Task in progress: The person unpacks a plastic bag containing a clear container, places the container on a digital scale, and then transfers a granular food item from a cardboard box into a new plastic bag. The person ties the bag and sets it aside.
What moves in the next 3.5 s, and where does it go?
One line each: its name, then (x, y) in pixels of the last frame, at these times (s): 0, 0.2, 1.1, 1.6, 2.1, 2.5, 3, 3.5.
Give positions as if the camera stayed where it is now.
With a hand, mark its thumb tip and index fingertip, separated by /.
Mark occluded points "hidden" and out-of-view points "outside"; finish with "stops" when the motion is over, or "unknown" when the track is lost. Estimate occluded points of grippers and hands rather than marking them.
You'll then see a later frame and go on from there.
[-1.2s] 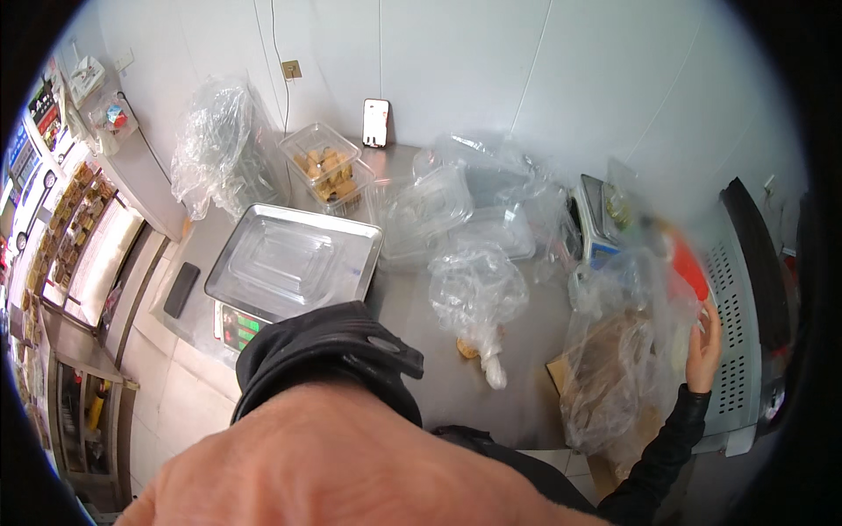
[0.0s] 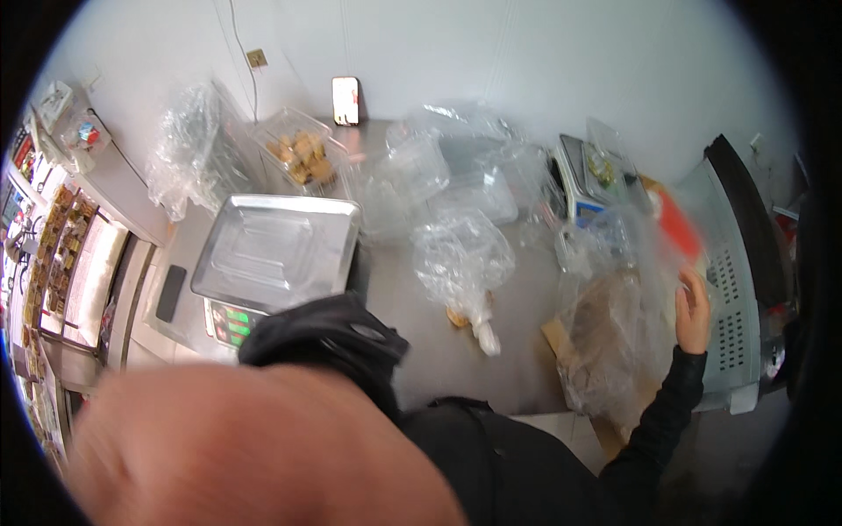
large clear plastic liner bag: (618, 313) (618, 309) (621, 309) (631, 306) (639, 308) (635, 307) (636, 310) (639, 319)
right hand: (682, 292)/(685, 269) (683, 296)/(686, 274) (684, 308)/(684, 286) (673, 307)/(673, 286) (663, 306)/(660, 290) (655, 312)/(652, 297) (634, 324)/(631, 311) (482, 326)/(493, 315)

